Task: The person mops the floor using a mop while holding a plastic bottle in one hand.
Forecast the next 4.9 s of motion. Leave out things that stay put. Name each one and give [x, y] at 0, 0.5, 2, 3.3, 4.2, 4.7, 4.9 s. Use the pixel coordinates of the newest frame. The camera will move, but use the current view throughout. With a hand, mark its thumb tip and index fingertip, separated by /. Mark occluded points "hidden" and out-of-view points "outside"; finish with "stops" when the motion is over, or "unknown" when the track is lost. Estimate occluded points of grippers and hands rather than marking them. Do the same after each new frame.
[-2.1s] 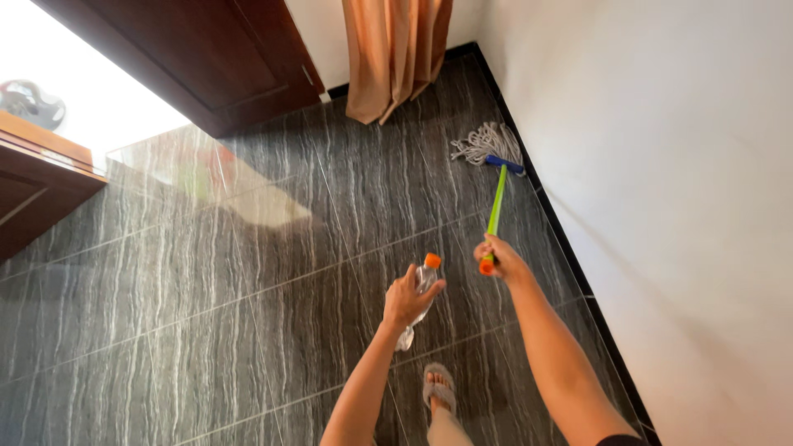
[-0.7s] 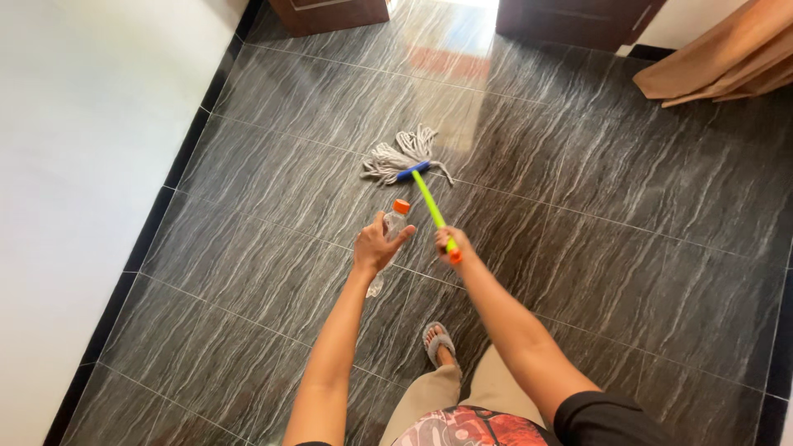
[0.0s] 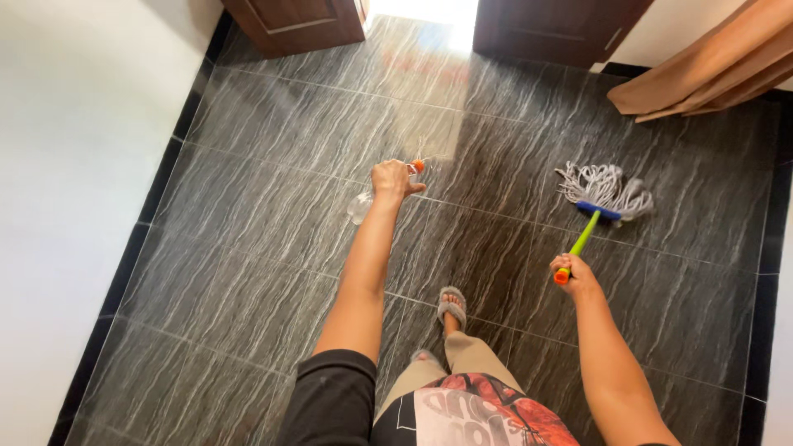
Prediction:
string mop with green handle: [593, 219] [559, 206] [498, 172] [318, 174] [470, 245] [261, 210] [229, 198]
clear plastic bottle with orange cap: [384, 190] [348, 171] [351, 194] [246, 197] [316, 213] [215, 194] [171, 189]
left hand: [427, 191]/[398, 177] [373, 165]/[339, 163] [377, 175]/[355, 176] [270, 181]/[248, 181] [340, 201]/[319, 200] [238, 178]/[222, 175] [191, 176]/[175, 168]
right hand: [556, 246]/[562, 252] [524, 225]/[523, 231] [527, 212]/[515, 216] [373, 206]/[372, 211] [436, 282]/[435, 290] [258, 257]/[253, 267] [238, 228]/[235, 236]

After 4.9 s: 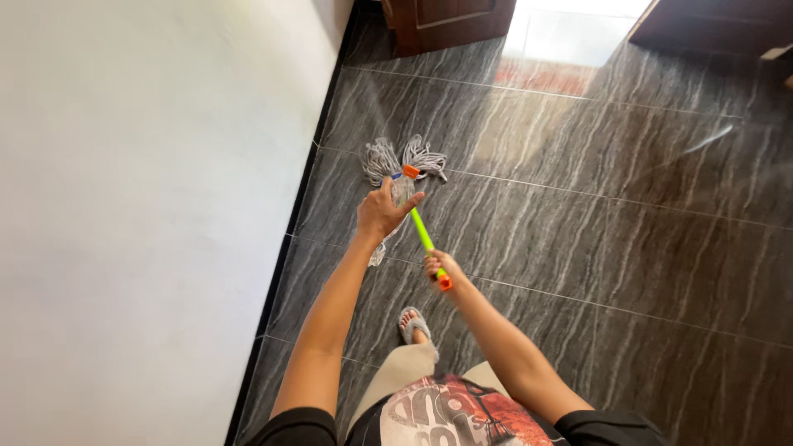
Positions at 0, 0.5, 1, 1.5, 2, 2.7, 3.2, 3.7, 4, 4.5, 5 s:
string mop with green handle: [415, 213] [565, 166] [599, 140] [445, 75] [496, 95] [531, 143] [336, 147] [500, 175] [563, 209] [380, 190] [424, 147]
clear plastic bottle with orange cap: [395, 211] [423, 191] [463, 164] [422, 142] [455, 133] [362, 166] [338, 168] [385, 190] [397, 211] [317, 198] [333, 180]
left hand: [423, 199]/[392, 189] [451, 178]/[422, 175] [493, 147]/[463, 147] [447, 122]/[419, 127] [482, 117]/[453, 119] [386, 154]/[365, 155] [362, 152]/[341, 151] [412, 177]/[388, 177] [425, 200]/[399, 198] [341, 184]/[319, 184] [357, 167]/[337, 169]
right hand: [424, 243]/[422, 251] [573, 203]/[570, 211] [571, 177]/[576, 184] [458, 149]/[460, 158] [573, 147]/[565, 151] [491, 194]/[497, 199] [382, 193]/[379, 199] [535, 221]/[521, 225] [537, 262]/[530, 263] [352, 252]/[352, 260] [437, 178]/[439, 183]

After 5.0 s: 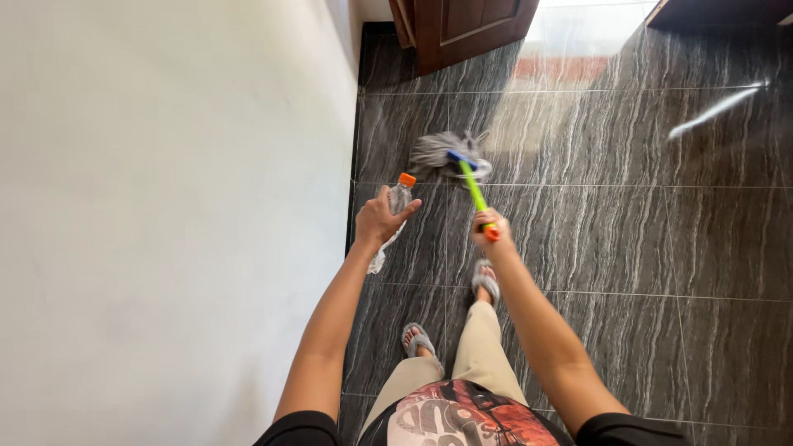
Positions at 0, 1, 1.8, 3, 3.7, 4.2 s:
string mop with green handle: [468, 173] [424, 117] [534, 99] [429, 58] [434, 51] [467, 77]
clear plastic bottle with orange cap: [393, 219] [414, 167] [426, 132] [387, 113] [398, 135] [397, 131]
brown wooden door with metal handle: [473, 28] [473, 28] [473, 28] [473, 28] outside outside
left hand: [419, 204]/[393, 207] [438, 150]/[411, 151] [453, 111]/[423, 118] [413, 93]/[388, 102] [420, 112]/[395, 118] [422, 109]/[394, 114]
right hand: [485, 203]/[488, 207] [444, 173]/[442, 180] [510, 121]/[517, 125] [448, 91]/[450, 97] [481, 103]/[486, 114] [493, 126]/[499, 131]

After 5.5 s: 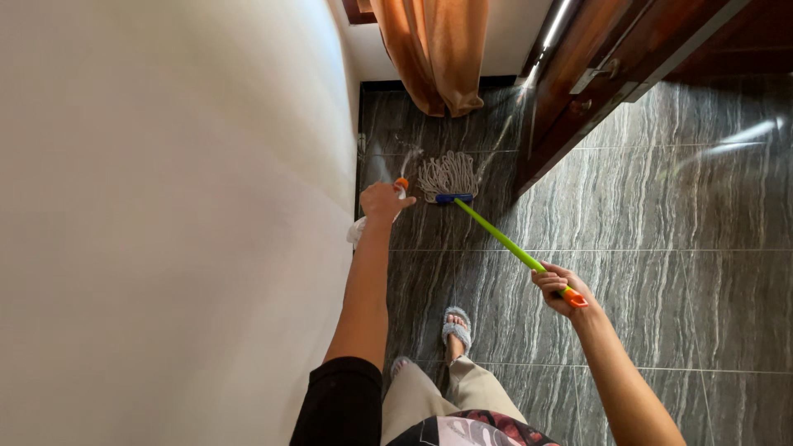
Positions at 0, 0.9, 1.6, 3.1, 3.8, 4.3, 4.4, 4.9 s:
string mop with green handle: [472, 213] [379, 132] [437, 109] [454, 95] [367, 125] [407, 114] [442, 125] [404, 138]
clear plastic bottle with orange cap: [378, 212] [349, 184] [345, 162] [362, 165] [325, 155] [341, 149] [347, 148] [318, 146]
brown wooden door with metal handle: [613, 81] [479, 20] stops
long peach curtain: [434, 52] [434, 52] outside outside outside outside outside [285, 7]
left hand: [418, 203]/[387, 205] [363, 160]/[349, 171] [361, 142]/[346, 153] [377, 147]/[363, 156] [339, 136]/[327, 146] [359, 130]/[345, 137] [366, 128]/[351, 134] [333, 123]/[318, 134]
right hand: [541, 260]/[538, 267] [405, 194]/[403, 205] [471, 151]/[461, 156] [480, 133]/[471, 140] [369, 204]/[368, 218] [457, 157]/[451, 159] [486, 172]/[481, 172] [400, 210]/[398, 219]

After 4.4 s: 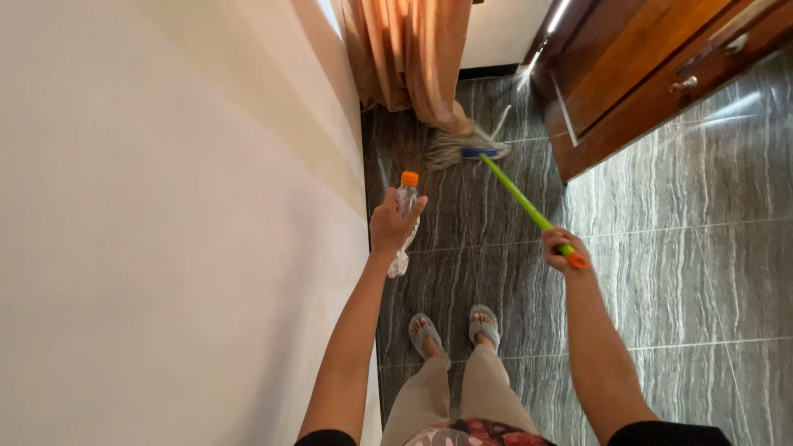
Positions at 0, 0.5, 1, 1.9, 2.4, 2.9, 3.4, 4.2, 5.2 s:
string mop with green handle: [496, 170] [452, 187] [385, 206] [394, 245] [538, 212] [462, 200] [447, 190] [430, 256] [604, 258]
clear plastic bottle with orange cap: [404, 222] [371, 225] [348, 252] [375, 296] [410, 285] [407, 297] [410, 296] [386, 295] [477, 285]
long peach curtain: [409, 59] [397, 156] stops
left hand: [426, 199]/[404, 203] [387, 198]/[368, 209] [362, 226]/[345, 238] [388, 268]/[370, 280] [427, 263]/[407, 268] [425, 276]/[404, 283] [429, 274]/[408, 277] [403, 271]/[382, 278] [504, 267]/[474, 265]
right hand: [554, 220]/[549, 220] [456, 268]/[457, 280] [420, 270]/[424, 280] [446, 246]/[445, 251] [564, 244]/[562, 250] [459, 263]/[464, 274] [489, 221]/[481, 232] [434, 339]/[431, 357] [603, 300]/[604, 304]

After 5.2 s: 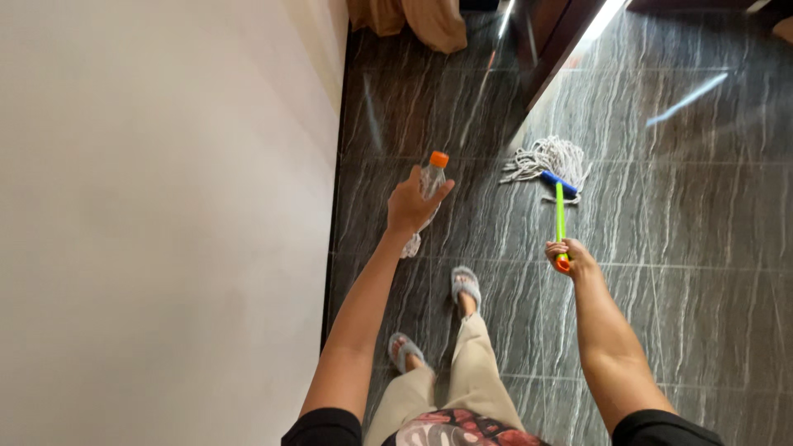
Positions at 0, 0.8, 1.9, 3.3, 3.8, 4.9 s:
string mop with green handle: [559, 193] [549, 143] [403, 157] [495, 206] [396, 217] [636, 247]
clear plastic bottle with orange cap: [425, 202] [436, 202] [311, 213] [339, 268] [312, 284] [492, 261]
brown wooden door with metal handle: [558, 40] [590, 7] [455, 37] [430, 39] stops
left hand: [452, 184]/[426, 183] [464, 189]/[436, 191] [328, 192]/[313, 195] [356, 247]/[337, 252] [333, 268]/[312, 270] [527, 247]/[490, 244]
right hand: [552, 233]/[551, 236] [539, 206]/[542, 218] [401, 241]/[407, 257] [532, 255]/[520, 263] [397, 297]/[397, 308] [675, 298]/[662, 302]

